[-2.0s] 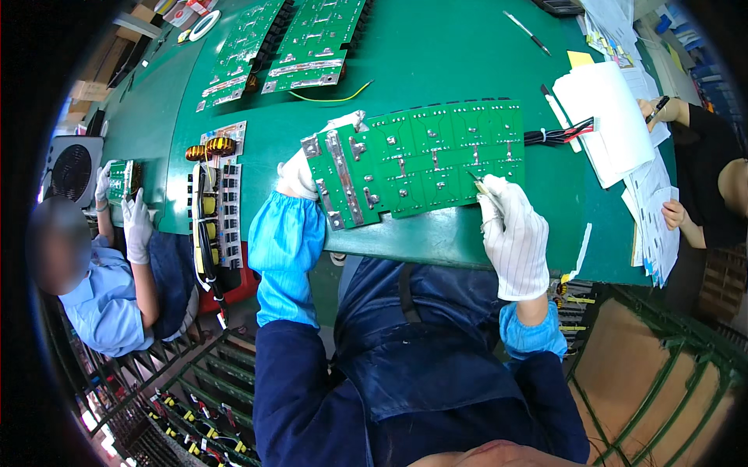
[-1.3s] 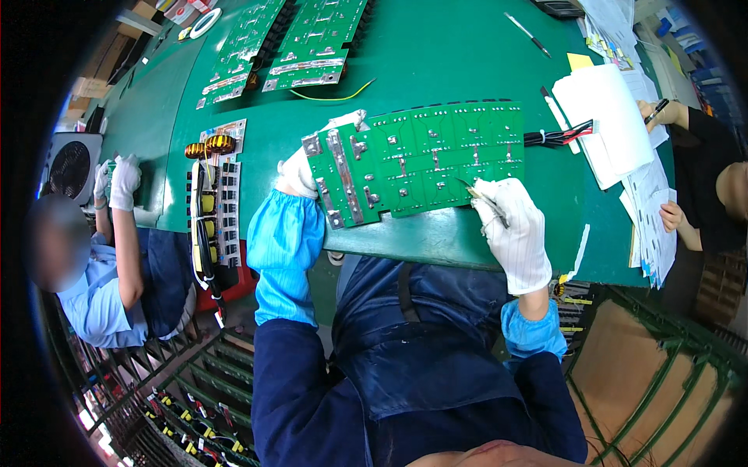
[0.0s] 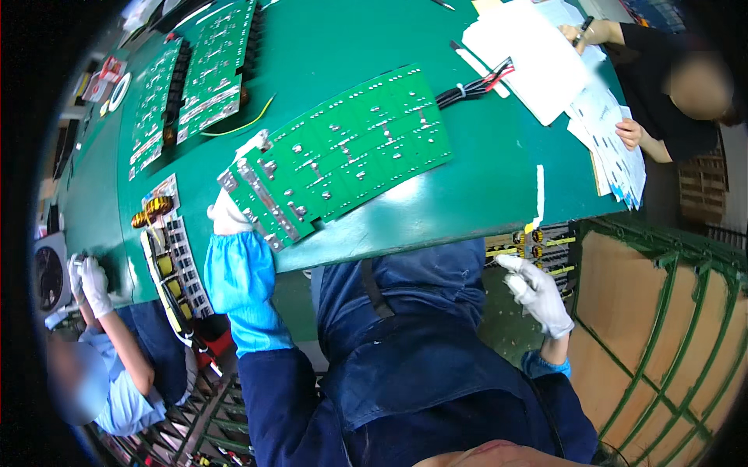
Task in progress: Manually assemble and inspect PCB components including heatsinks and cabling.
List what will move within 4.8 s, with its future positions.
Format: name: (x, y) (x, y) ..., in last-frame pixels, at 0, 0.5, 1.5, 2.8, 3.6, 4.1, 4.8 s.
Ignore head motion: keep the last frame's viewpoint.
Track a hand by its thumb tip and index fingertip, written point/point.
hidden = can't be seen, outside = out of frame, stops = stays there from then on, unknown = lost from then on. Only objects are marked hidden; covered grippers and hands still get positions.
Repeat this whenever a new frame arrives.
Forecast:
small metal tweezers: (511, 189) (483, 132) (444, 143) hidden hidden hidden hidden
left hand: (272, 225)/(257, 203) (250, 172)/(235, 153) (252, 187)/(242, 162) (259, 222)/(255, 192) (257, 205)/(262, 170) (256, 204)/(260, 169) (257, 204)/(256, 165)
right hand: (506, 279)/(501, 261) (464, 147)/(449, 134) (460, 151)/(455, 133) (444, 125)/(440, 112) (445, 121)/(440, 115) (446, 122)/(438, 116) (454, 117)/(437, 114)

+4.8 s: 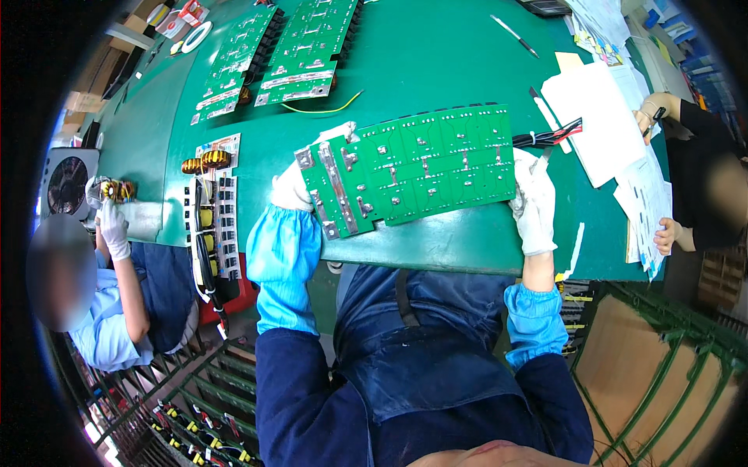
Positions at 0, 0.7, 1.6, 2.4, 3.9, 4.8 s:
small metal tweezers: hidden (536, 165) (544, 158) (544, 160) (548, 165) (534, 181)
left hand: (326, 187)/(335, 150) (316, 234)/(320, 195) (353, 158)/(361, 127) unknown

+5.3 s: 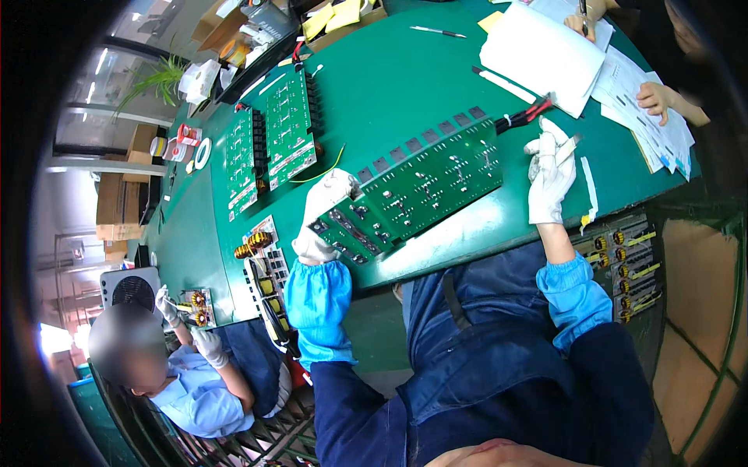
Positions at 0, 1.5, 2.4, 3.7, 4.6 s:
green circuit board with coils and cables: (411, 187) (435, 236) (432, 243) (464, 253) (618, 348)
small metal tweezers: (566, 149) (571, 208) (438, 251) (464, 267) hidden
left hand: (344, 180)/(350, 193) (397, 294)/(337, 250) (316, 286)/(306, 275) (340, 295)/(337, 283) (524, 251)/(530, 218)
right hand: (548, 134)/(542, 123) (545, 192)/(537, 168) (447, 245)/(428, 211) (468, 272)/(469, 234) (632, 336)/(632, 348)

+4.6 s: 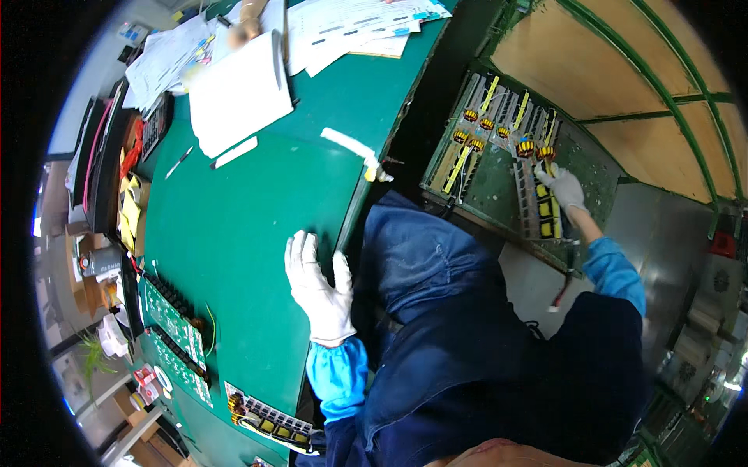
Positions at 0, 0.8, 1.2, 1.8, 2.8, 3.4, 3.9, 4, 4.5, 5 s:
green circuit board with coils and cables: (539, 190) (495, 189) (491, 188) (491, 190) (493, 189) (490, 190) (492, 190) (490, 191) (494, 190) (478, 181)
left hand: (338, 253)/(313, 235) (331, 253)/(315, 222) (332, 253)/(318, 221) (332, 255)/(316, 224) (333, 253)/(317, 223) (333, 251)/(318, 221) (332, 255)/(317, 224) (331, 256)/(316, 225) (338, 250)/(322, 220) (340, 250)/(326, 213)
right hand: (537, 171)/(552, 176) (495, 175)/(503, 184) (490, 178)/(501, 188) (491, 180)/(500, 188) (491, 180)/(500, 188) (489, 180)/(499, 188) (490, 180)/(501, 188) (489, 181)/(500, 189) (495, 178)/(505, 187) (438, 169)/(434, 175)

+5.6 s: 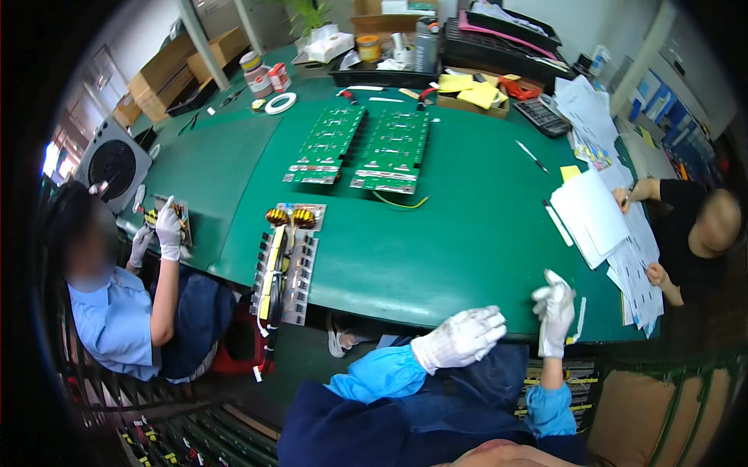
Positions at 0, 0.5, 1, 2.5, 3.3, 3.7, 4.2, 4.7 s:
green circuit board with coils and yellow wire: (394, 149) (394, 149) (407, 155) (447, 300) (448, 303) (455, 301) (448, 302) (503, 276)
small metal tweezers: hidden hidden hidden (420, 334) hidden hidden (584, 316) (545, 299)
left hand: (490, 343)/(503, 328) (382, 291)/(384, 278) (383, 293)/(383, 282) (359, 247)/(378, 242) (356, 244)/(365, 242) (354, 243)/(365, 241) (356, 248)/(367, 243) (461, 150)/(473, 164)
right hand: (559, 286)/(550, 274) (436, 134)/(438, 142) (429, 141)/(435, 155) (433, 332)/(435, 324) (550, 340)/(548, 331) (510, 350)/(515, 333) (580, 309)/(570, 292) (540, 298)/(529, 287)

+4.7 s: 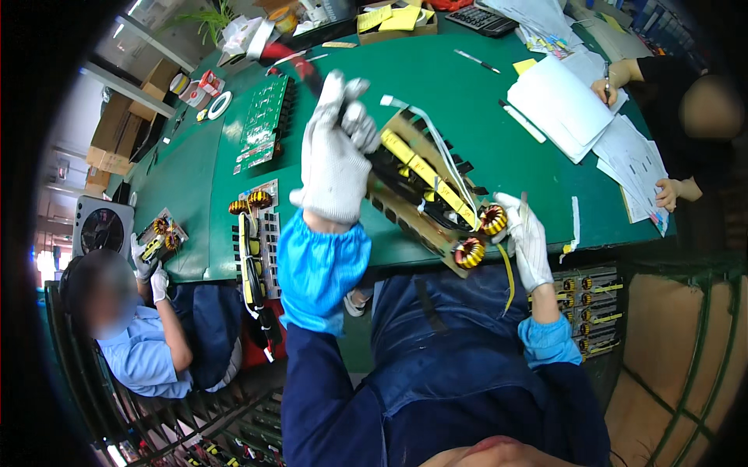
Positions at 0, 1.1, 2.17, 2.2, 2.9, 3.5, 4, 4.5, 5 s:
green circuit board with coils and yellow wire: (430, 193) (516, 229) (494, 206) (494, 207) (448, 205) (450, 205) (454, 204) (449, 204) (448, 206)
small metal tweezers: (522, 208) (503, 266) hidden hidden hidden hidden hidden hidden hidden
left hand: (333, 79)/(363, 86) (629, 210)/(613, 206) (415, 182)/(424, 174) (416, 183)/(427, 178) (381, 176)/(391, 168) (387, 181)/(396, 174) (398, 181)/(393, 170) (379, 179)/(385, 180) (410, 233)/(412, 204)
right hand: (514, 208)/(501, 198) (490, 284)/(475, 270) (578, 201)/(572, 187) (577, 200)/(570, 186) (532, 176)/(545, 165) (532, 175)/(550, 164) (532, 174)/(539, 163) stops

